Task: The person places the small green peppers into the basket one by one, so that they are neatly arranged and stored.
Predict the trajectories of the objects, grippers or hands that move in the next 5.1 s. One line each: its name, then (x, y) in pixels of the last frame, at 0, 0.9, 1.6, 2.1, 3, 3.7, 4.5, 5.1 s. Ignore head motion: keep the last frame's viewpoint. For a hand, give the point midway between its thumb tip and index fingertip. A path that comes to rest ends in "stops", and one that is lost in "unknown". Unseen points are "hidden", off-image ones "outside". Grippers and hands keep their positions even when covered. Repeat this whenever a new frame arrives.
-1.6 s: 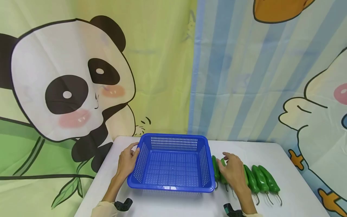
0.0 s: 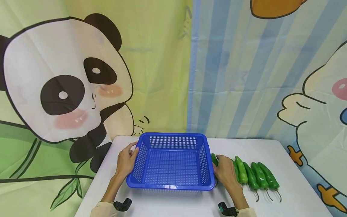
dark green pepper: (215, 162) (214, 161) (213, 160) (216, 157) (220, 157) (221, 155) (218, 154) (215, 154)
right hand: (214, 160) (213, 163) (213, 162) (214, 154) (223, 151) (224, 149) (221, 148) (217, 148)

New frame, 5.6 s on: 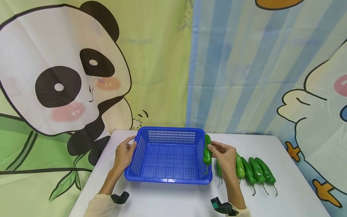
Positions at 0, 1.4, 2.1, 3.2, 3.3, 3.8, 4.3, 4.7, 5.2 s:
dark green pepper: (207, 151) (193, 153) (190, 154) (188, 154) (187, 154) (185, 153) (183, 153) (181, 154) (175, 153)
right hand: (210, 143) (194, 147) (190, 147) (188, 148) (188, 148) (187, 148) (184, 148) (182, 147) (176, 147)

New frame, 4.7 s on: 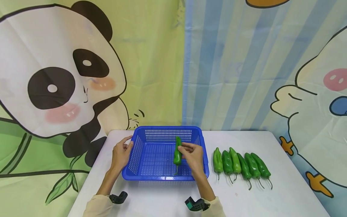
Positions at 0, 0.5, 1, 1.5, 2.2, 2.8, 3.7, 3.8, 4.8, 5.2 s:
dark green pepper: (178, 152) (172, 151) (168, 151) (165, 152) (158, 152) (154, 153) (147, 153) (147, 154) (144, 156) (143, 158)
right hand: (179, 146) (173, 145) (169, 145) (165, 146) (159, 147) (154, 147) (147, 147) (147, 147) (145, 154) (143, 157)

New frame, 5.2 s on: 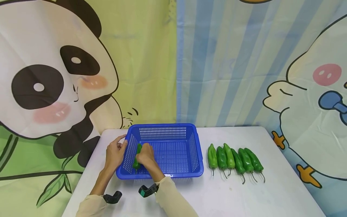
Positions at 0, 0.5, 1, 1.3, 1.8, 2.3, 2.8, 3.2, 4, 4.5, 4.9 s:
right hand: (138, 156) (137, 158) (137, 157) (137, 157) (143, 151) (152, 142) (162, 139) (180, 135) (207, 138) (210, 146) (211, 151)

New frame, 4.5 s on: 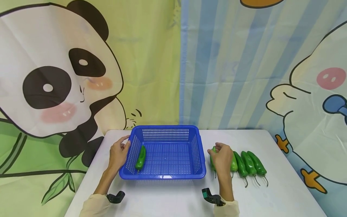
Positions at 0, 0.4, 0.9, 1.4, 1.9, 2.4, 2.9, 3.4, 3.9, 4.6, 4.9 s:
light green pepper: (213, 160) (213, 160) (214, 155) (213, 155) (212, 154) (212, 154) (212, 152) (214, 151) (215, 148) (209, 146) (204, 145)
right hand: (212, 148) (213, 153) (213, 155) (210, 159) (211, 161) (212, 161) (213, 153) (214, 149) (217, 145) (212, 144) (207, 143)

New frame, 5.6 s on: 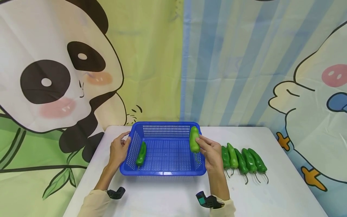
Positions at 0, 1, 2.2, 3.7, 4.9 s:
light green pepper: (194, 139) (178, 143) (167, 146) (152, 148) (149, 151)
right hand: (197, 138) (179, 140) (167, 143) (152, 147) (148, 150)

